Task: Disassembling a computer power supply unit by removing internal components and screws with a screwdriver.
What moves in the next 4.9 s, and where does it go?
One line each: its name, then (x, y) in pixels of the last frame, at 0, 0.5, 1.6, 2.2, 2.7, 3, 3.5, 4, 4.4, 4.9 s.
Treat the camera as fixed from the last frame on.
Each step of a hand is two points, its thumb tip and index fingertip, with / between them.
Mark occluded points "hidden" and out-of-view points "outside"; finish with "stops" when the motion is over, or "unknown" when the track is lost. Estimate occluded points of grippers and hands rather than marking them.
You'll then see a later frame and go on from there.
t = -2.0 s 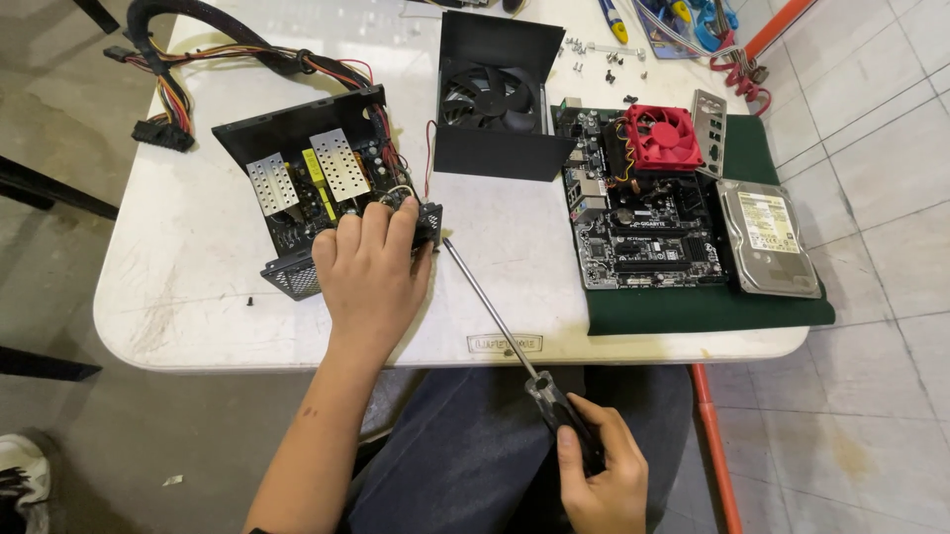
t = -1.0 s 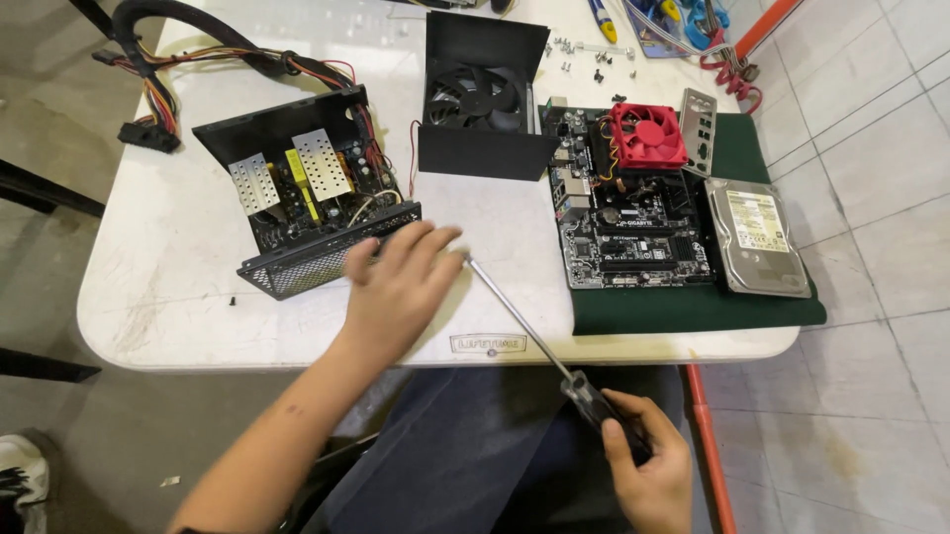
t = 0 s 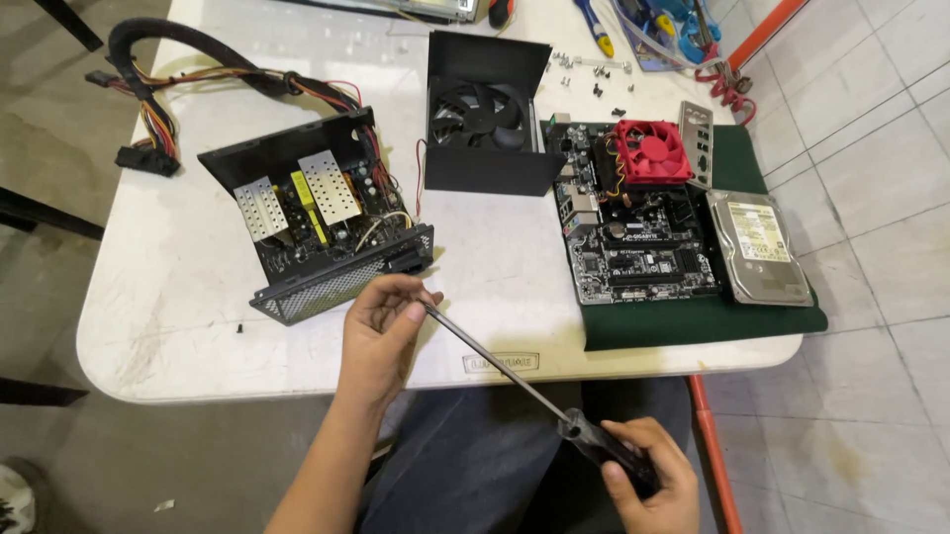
long black-handled screwdriver: (558, 414) (542, 406) (566, 392) (580, 394) (624, 413) (620, 418) (608, 416) (612, 409) (590, 387) (559, 374)
open black power supply unit: (312, 211) (312, 211) (312, 211) (312, 211) (312, 211) (312, 211) (312, 211) (312, 211) (312, 211) (319, 192)
small black screw: hidden (413, 303) (445, 282) (457, 291) (493, 328) (498, 335) (488, 330) (490, 335) (470, 290) (442, 268)
left hand: (423, 308)/(418, 291) (429, 312)/(441, 303) (441, 280)/(447, 283) (455, 294)/(456, 293) (489, 326)/(491, 326) (493, 333)/(496, 338) (484, 328)/(490, 329) (486, 336)/(492, 337) (475, 326)/(465, 261) (408, 248)/(403, 203)
right hand: (607, 459)/(603, 428) (582, 458)/(593, 430) (607, 445)/(615, 419) (619, 449)/(629, 422) (673, 462)/(674, 432) (679, 455)/(666, 435) (662, 442)/(645, 428) (662, 441)/(657, 421) (636, 424)/(633, 402) (600, 411)/(600, 390)

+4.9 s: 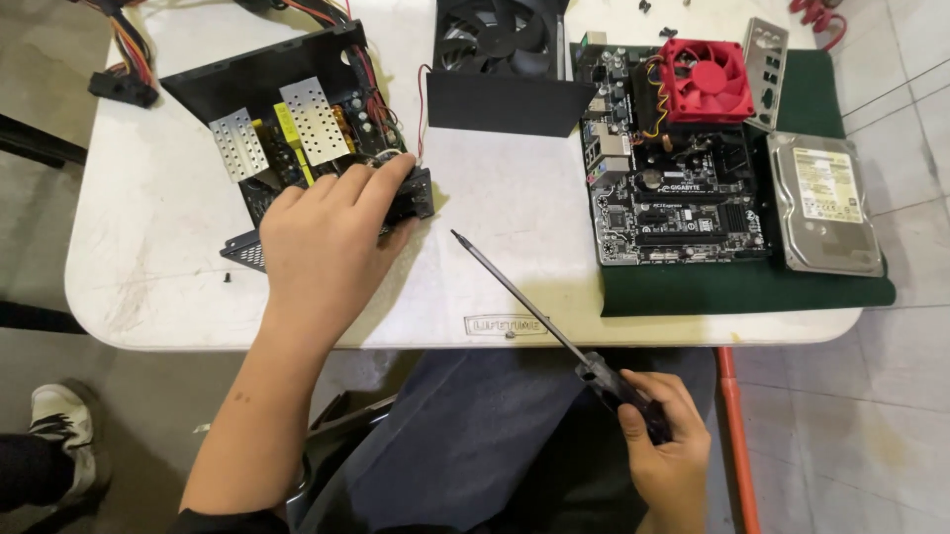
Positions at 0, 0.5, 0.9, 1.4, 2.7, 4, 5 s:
long black-handled screwdriver: (579, 356) (563, 355) (568, 353) (566, 348) (553, 338) (528, 348) (519, 342)
small black screw: (453, 231) (432, 232) (438, 224) (437, 222) (435, 211) (435, 205) hidden
left hand: (410, 212)/(401, 159) (393, 183)/(414, 205) (411, 199)/(389, 212) (380, 180)/(384, 220) (371, 185)/(390, 215) (379, 182)/(393, 210) (384, 173)/(414, 154)
right hand: (622, 401)/(624, 376) (606, 399)/(611, 373) (610, 398)/(616, 372) (608, 396)/(614, 370) (589, 390)/(605, 361) (566, 416)/(572, 385) (534, 426)/(573, 389)

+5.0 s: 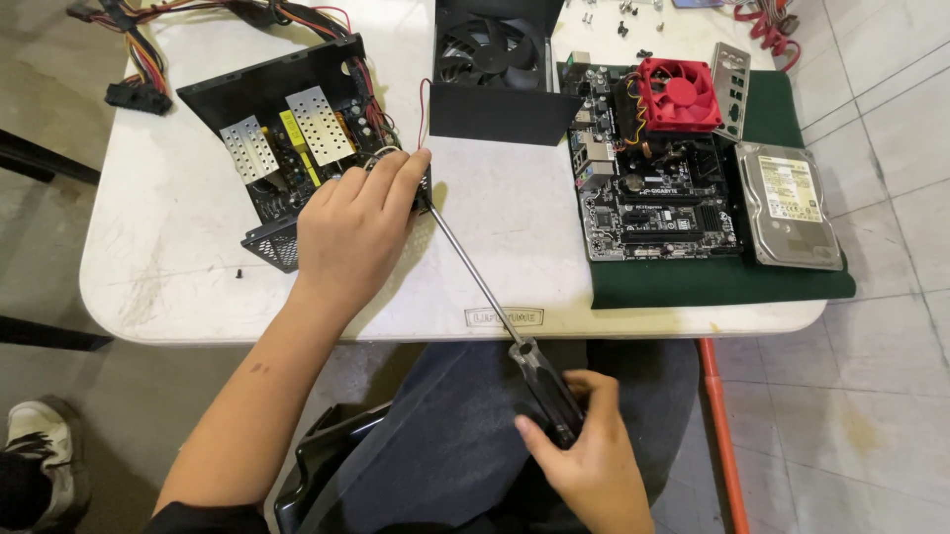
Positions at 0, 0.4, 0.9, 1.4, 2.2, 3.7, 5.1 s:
right hand: (532, 416)/(568, 381) (553, 409)/(572, 370) (538, 414)/(577, 377) (540, 410)/(585, 365) (554, 385)/(535, 366) (513, 406)/(528, 381) (536, 386)/(526, 368)

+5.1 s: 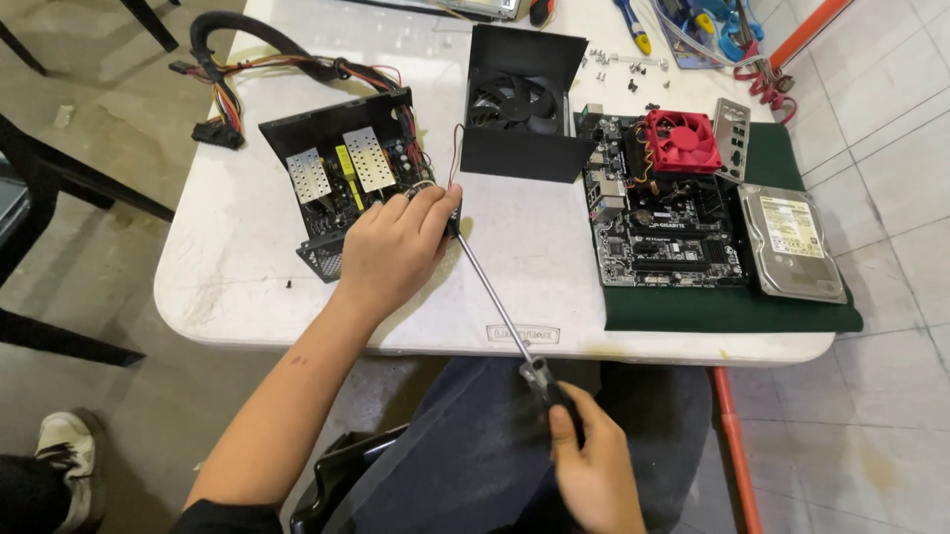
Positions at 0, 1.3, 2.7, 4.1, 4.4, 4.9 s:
long black-handled screwdriver: (525, 355) (524, 356) (534, 352) (551, 341) (531, 347) (529, 346)
left hand: (436, 210)/(452, 192) (433, 236)/(436, 205) (438, 224)/(441, 208) (436, 223)/(436, 209) (434, 225)/(436, 211) (424, 229)/(436, 208)
right hand: (558, 405)/(548, 389) (563, 401)/(551, 384) (563, 378)/(527, 378) (577, 402)/(599, 364) (576, 390)/(545, 396) (561, 396)/(562, 376)

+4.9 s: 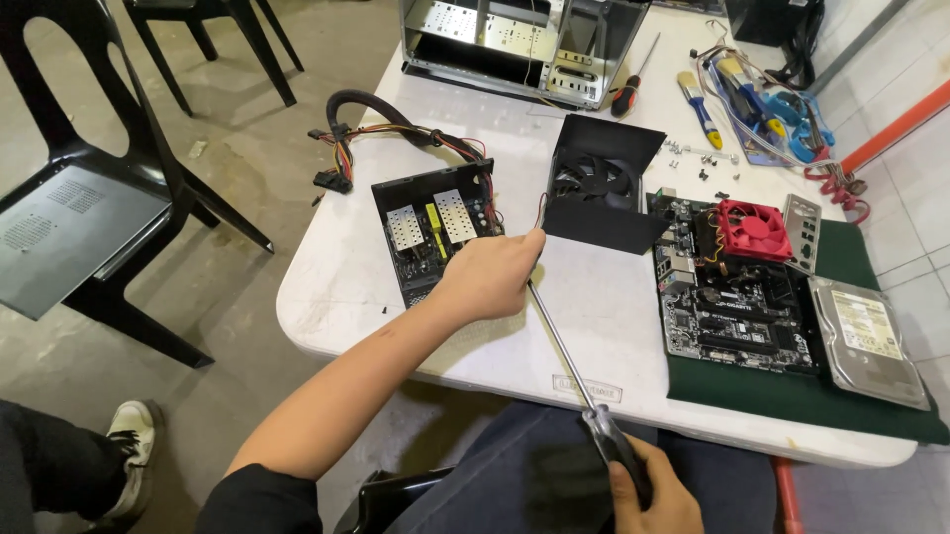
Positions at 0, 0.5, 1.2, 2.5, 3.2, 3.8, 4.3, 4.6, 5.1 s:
long black-handled screwdriver: (589, 403) (604, 408) (605, 414) (524, 461) (523, 455) (521, 462) (520, 465) (569, 442) (567, 431)
small black screw: (383, 309) (383, 309) (383, 309) (393, 344) (403, 357) (405, 363) (404, 378) (481, 311) (488, 299)
left hand: (508, 280)/(521, 263) (513, 284)/(524, 268) (522, 286)/(529, 267) (389, 344)/(379, 341) (407, 358)/(390, 339) (408, 367)/(399, 356) (406, 383)/(401, 372) (452, 327)/(436, 287) (473, 288)/(476, 269)
right hand: (619, 457)/(619, 439) (636, 471)/(650, 433) (625, 480)/(642, 434) (552, 514)/(561, 471) (547, 508)/(555, 463) (546, 510)/(551, 467) (551, 516)/(551, 469) (590, 505)/(597, 461) (583, 494)/(596, 452)

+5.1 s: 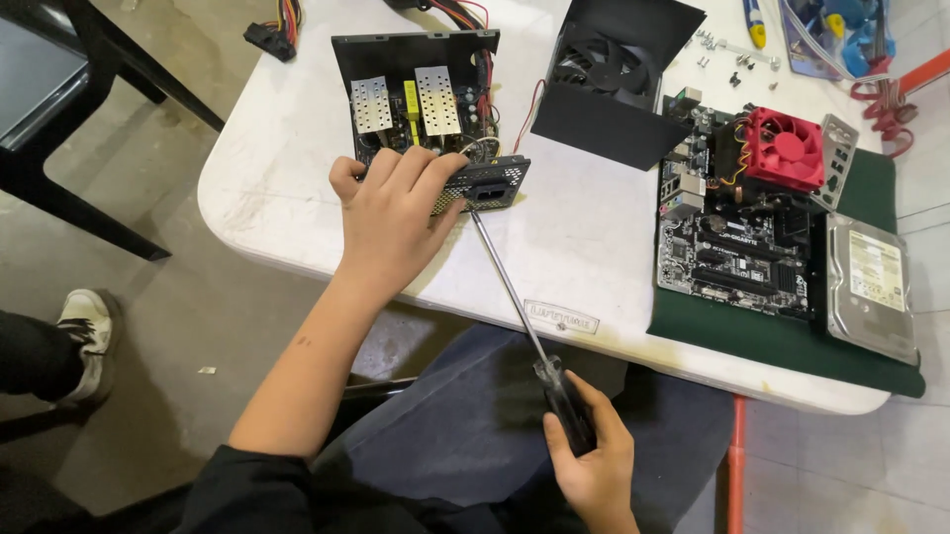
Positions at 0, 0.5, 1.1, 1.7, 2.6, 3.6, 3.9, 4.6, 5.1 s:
long black-handled screwdriver: (540, 353) (538, 350) (535, 347) (531, 344) (524, 355) (512, 345) (521, 347) (544, 343) (557, 337)
right hand: (549, 415)/(568, 375) (543, 413)/(566, 373) (547, 412)/(564, 387) (558, 398)/(541, 384) (551, 416)/(522, 410) (526, 394)/(505, 404) (552, 407)/(522, 398) (578, 429)/(581, 395) (580, 401)/(610, 384)

